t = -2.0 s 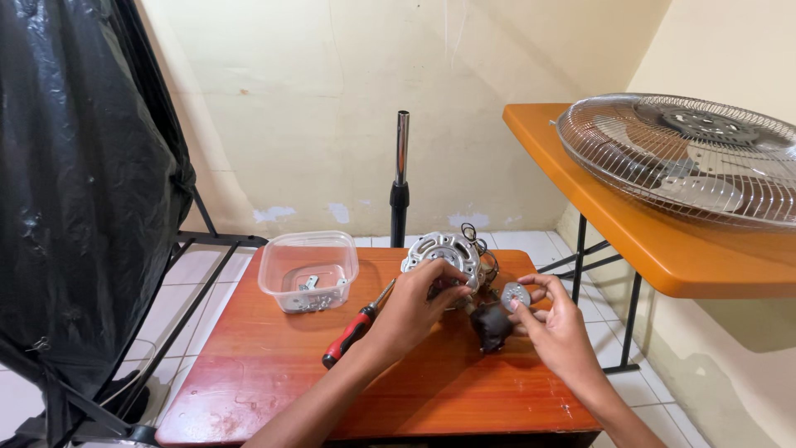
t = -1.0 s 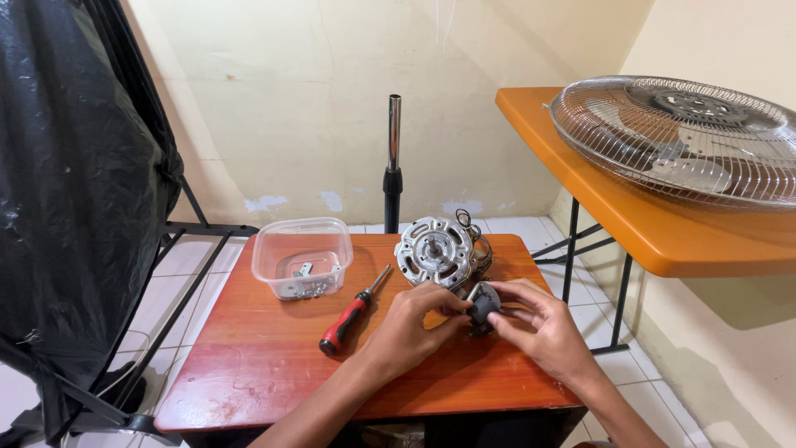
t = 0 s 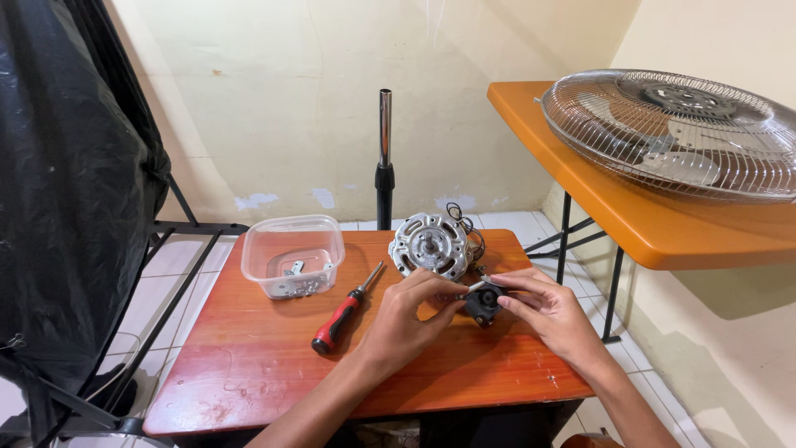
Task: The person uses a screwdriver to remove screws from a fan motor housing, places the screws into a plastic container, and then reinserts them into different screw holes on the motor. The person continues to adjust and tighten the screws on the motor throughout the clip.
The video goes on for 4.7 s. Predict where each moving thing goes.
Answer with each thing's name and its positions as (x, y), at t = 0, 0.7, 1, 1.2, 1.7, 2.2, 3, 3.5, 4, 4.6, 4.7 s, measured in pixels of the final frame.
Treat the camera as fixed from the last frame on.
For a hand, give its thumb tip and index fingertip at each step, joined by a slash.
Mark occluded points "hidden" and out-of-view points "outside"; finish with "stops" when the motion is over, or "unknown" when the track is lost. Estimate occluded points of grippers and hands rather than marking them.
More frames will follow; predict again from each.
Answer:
gray metal disc: (494, 283) (508, 284) (503, 281) (507, 281) (507, 291) (492, 294) (490, 292) (491, 292) (482, 296) hidden hidden
black plastic pivot joint: (483, 304) (483, 302) (481, 301) (481, 301) (478, 301) (477, 303) (486, 306) (486, 304) (486, 298) (468, 308) (462, 310)
left hand: (459, 306)/(462, 289) (457, 301)/(460, 285) (457, 302)/(461, 286) (457, 302)/(460, 286) (456, 302)/(460, 286) (457, 305)/(461, 288) (469, 314)/(475, 298) (485, 309)/(485, 297) (479, 311)/(474, 303) (453, 313)/(451, 297) (443, 318)/(441, 296)
right hand: (504, 303)/(492, 279) (523, 281)/(522, 257) (516, 288)/(507, 273) (519, 286)/(516, 272) (512, 295)/(510, 280) (500, 305)/(502, 283) (498, 304)/(499, 275) (498, 306)/(495, 274) (497, 312)/(493, 277) (480, 332)/(471, 298) (482, 335)/(470, 296)

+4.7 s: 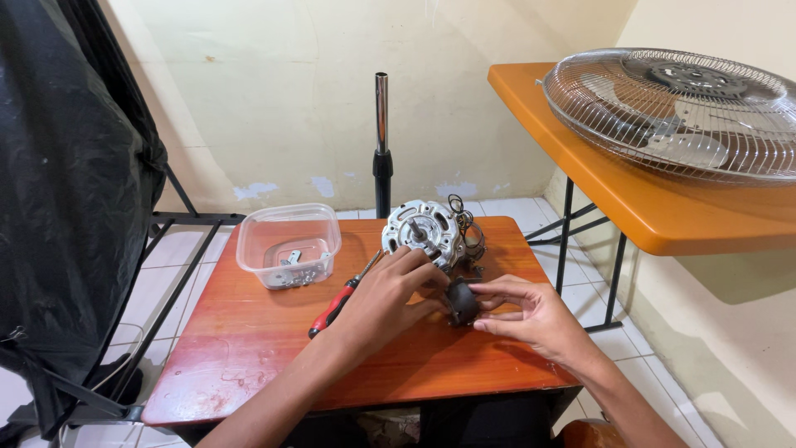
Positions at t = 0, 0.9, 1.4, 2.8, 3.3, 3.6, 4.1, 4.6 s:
red and black screwdriver: (341, 299) (341, 299) (341, 299) (341, 299) (341, 299) (362, 277) (342, 287) (370, 323)
gray metal disc: hidden hidden hidden (288, 225) (340, 218) (407, 227) (480, 274) (478, 292)
black plastic pivot joint: (461, 301) (449, 312) (449, 312) (449, 312) (449, 312) (449, 312) (449, 312) (457, 304)
left hand: (442, 310)/(440, 287) (364, 271)/(378, 264) (250, 248)/(230, 227) (267, 247)/(253, 221) (309, 253)/(304, 247) (371, 279)/(358, 267) (344, 299)/(346, 278) (371, 339)/(390, 314)
right hand: (482, 327)/(469, 287) (443, 276)/(430, 260) (307, 239)/(284, 235) (285, 228)/(288, 214) (344, 213)/(336, 205) (413, 226)/(404, 212) (487, 276)/(487, 275) (488, 307)/(481, 279)

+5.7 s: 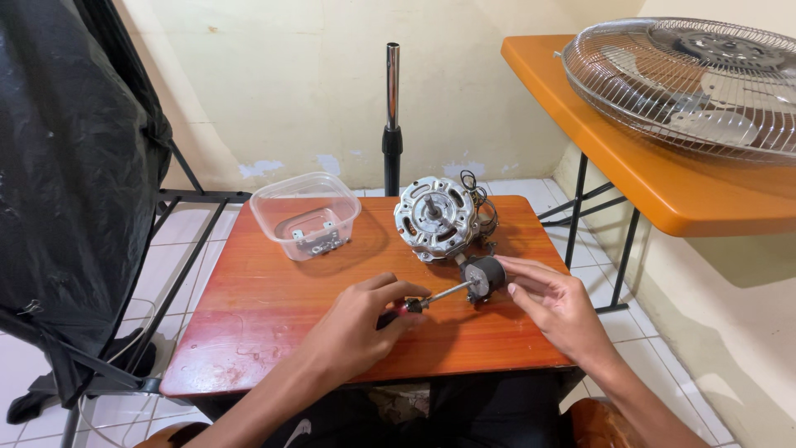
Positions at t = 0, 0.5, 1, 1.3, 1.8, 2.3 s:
red and black screwdriver: (405, 309) (380, 296) (367, 298) (345, 274) (258, 229) (272, 235)
black plastic pivot joint: (484, 277) (465, 286) (461, 287) (465, 286) (463, 299) (463, 299)
left hand: (420, 317)/(430, 292) (381, 309)/(400, 286) (366, 312)/(389, 289) (353, 290)/(359, 262) (290, 224)/(257, 204) (289, 237)/(272, 206)
right hand: (509, 288)/(497, 257) (483, 304)/(475, 269) (487, 300)/(473, 277) (473, 276)/(468, 254) (351, 216)/(323, 194) (356, 240)/(334, 242)

